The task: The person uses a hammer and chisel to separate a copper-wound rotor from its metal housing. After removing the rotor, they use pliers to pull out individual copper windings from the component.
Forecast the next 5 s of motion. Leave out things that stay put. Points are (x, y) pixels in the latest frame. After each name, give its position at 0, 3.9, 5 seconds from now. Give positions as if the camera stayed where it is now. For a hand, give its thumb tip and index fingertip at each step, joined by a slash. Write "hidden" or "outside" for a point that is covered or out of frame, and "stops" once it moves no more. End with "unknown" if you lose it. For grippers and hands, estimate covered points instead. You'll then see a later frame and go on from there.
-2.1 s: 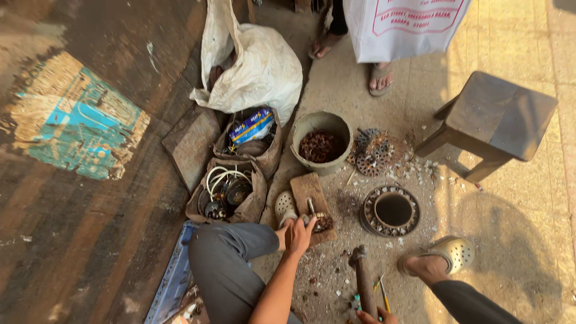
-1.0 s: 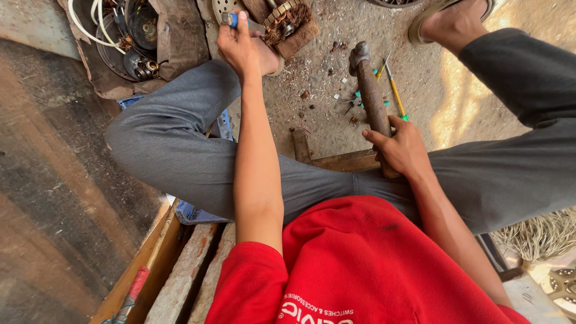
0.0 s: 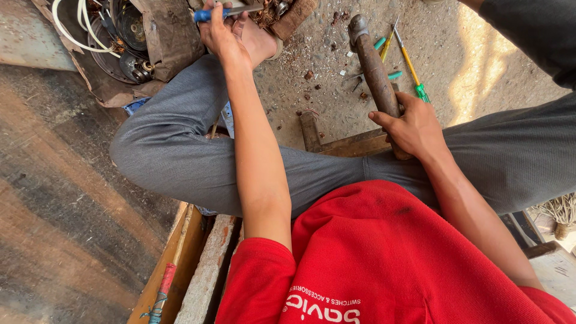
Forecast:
wooden-handled hammer: (376, 79) (368, 77) (362, 71)
blue-handled chisel: (225, 13) hidden outside
right hand: (372, 114)/(384, 103) (368, 115)/(384, 110) (358, 109)/(374, 98)

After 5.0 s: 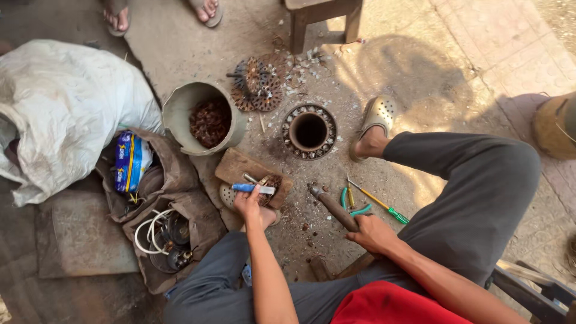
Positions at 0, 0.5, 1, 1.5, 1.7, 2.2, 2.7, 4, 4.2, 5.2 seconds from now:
wooden-handled hammer: (337, 210) (339, 217) (338, 215) (329, 216) (330, 217) (326, 213) (331, 209) (346, 218) stops
blue-handled chisel: (253, 189) (246, 187) (247, 181) (237, 185) (235, 187) (263, 181) hidden (247, 186) (251, 184) (255, 181)
left hand: (258, 181)/(253, 181) (256, 185)/(248, 184) (258, 182)/(251, 179) (250, 182)/(254, 183) (244, 185)/(249, 184) (266, 169)/(268, 166) (259, 177)/(260, 171) (263, 186)/(259, 181) (264, 185)/(260, 180) (268, 184)/(264, 181)
right hand: (346, 236)/(355, 226) (349, 240)/(363, 232) (348, 241)/(362, 231) (340, 244)/(351, 235) (341, 243)/(348, 236) (333, 238)/(337, 232) (333, 232)/(337, 228) (358, 241)/(368, 233) stops

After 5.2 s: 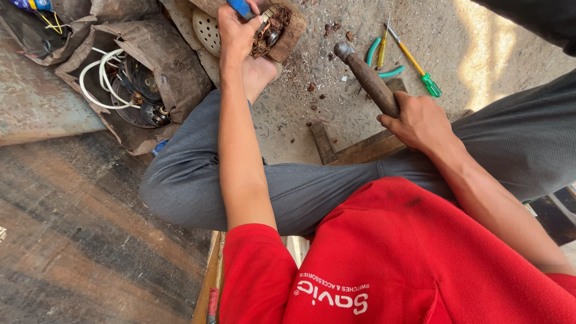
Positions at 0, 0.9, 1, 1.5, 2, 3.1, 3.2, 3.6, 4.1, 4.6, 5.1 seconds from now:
wooden-handled hammer: (371, 85) (363, 80) (358, 77) (345, 70) (325, 40) (323, 68) (329, 50) (350, 51) (352, 56) (348, 60) (311, 74)
blue-handled chisel: (243, 8) (258, 20) (259, 18) (268, 24) (277, 27) (286, 33) (288, 38) (287, 39) (288, 28) (283, 26) (288, 3)
left hand: (263, 15)/(257, 11) (265, 21)/(260, 16) (267, 21)/(260, 16) (269, 28)/(271, 8) (271, 33)/(272, 10) (272, 42)/(276, 16) (274, 43)/(277, 17) (274, 41)/(276, 16) (272, 30)/(273, 7) (270, 27)/(272, 3) (272, 24)/(270, 2)
right hand: (381, 118)/(393, 106) (375, 119)/(382, 102) (372, 122)/(375, 100) (355, 120)/(354, 97) (343, 97)/(353, 68) (340, 107)/(350, 81) (348, 109)/(359, 85) (363, 102)/(378, 83) (357, 107)/(373, 83) (337, 106)/(353, 83) (332, 103)/(344, 79)

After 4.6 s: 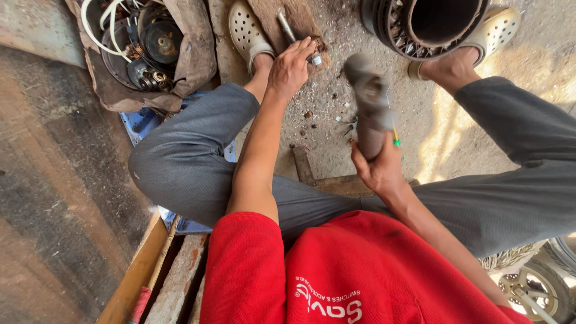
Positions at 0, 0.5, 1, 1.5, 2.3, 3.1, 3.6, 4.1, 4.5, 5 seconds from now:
wooden-handled hammer: (371, 112) (334, 110) (409, 130) (395, 129) (397, 123) (400, 129) (399, 130) (396, 129) (387, 117) (352, 102)
blue-handled chisel: (315, 59) (328, 44) (332, 78) (337, 70) (336, 65) (299, 64) (302, 45) (310, 33) (309, 43) (308, 56)
left hand: (303, 54)/(313, 38) (307, 53)/(314, 36) (304, 38)/(307, 22) (330, 94)/(328, 88) (335, 93)/(330, 90) (308, 61)/(299, 60) (307, 40)/(298, 35) (314, 37)/(308, 22) (308, 48)/(305, 29) (305, 54)/(308, 26)
right hand: (349, 145)/(367, 132) (342, 141)/(359, 125) (400, 166)/(406, 165) (393, 158)/(399, 161) (393, 150)/(399, 156) (393, 163)/(398, 163) (393, 162)/(400, 162) (390, 163)/(398, 160) (383, 162)/(393, 149) (350, 146)/(364, 131)

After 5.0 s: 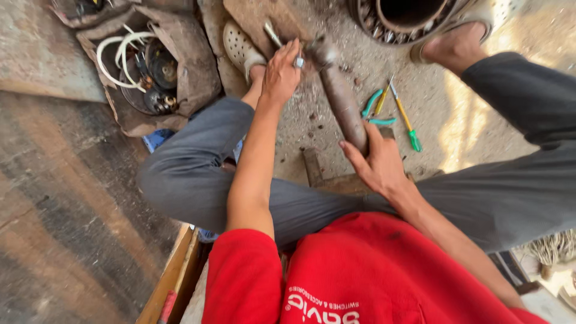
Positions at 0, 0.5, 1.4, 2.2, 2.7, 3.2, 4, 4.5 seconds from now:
wooden-handled hammer: (342, 101) (331, 102) (401, 114) (381, 122) (375, 117) (374, 117) (339, 85) (325, 94)
blue-handled chisel: (298, 61) (299, 56) (250, 28) (261, 54) (268, 53) (280, 64) (297, 56) (299, 43)
left hand: (298, 59)/(297, 33) (301, 57)/(299, 31) (248, 5)/(262, 21) (278, 46)/(273, 43) (283, 45)/(279, 50) (290, 58)/(286, 58) (309, 55)/(293, 28) (307, 45)/(293, 19)
right hand: (344, 145)/(358, 128) (337, 138)/(356, 123) (393, 143)/(396, 149) (378, 153)/(385, 157) (372, 148)/(382, 153) (370, 150)/(381, 153) (343, 131)/(358, 109) (339, 134)/(354, 112)

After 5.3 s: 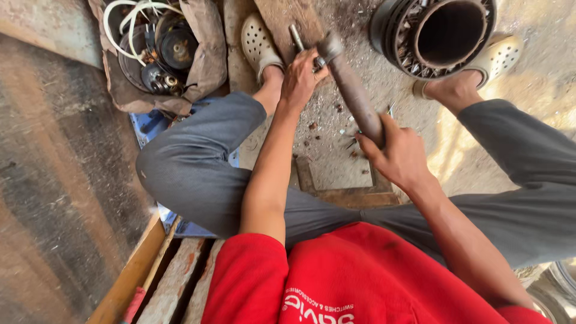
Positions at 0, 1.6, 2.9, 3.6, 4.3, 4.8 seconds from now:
wooden-handled hammer: (354, 93) (406, 147) (405, 142) (403, 144) (400, 146) (398, 146)
blue-handled chisel: (319, 63) hidden (272, 54) (282, 58) (293, 62) (300, 69)
copper-wound rotor with shaft: (307, 59) hidden (303, 68) stops
right hand: (359, 142)/(376, 127) (400, 182)/(406, 184) (400, 175)/(407, 176) (398, 176)/(407, 180) (396, 180)/(407, 179) (394, 180)/(406, 180)

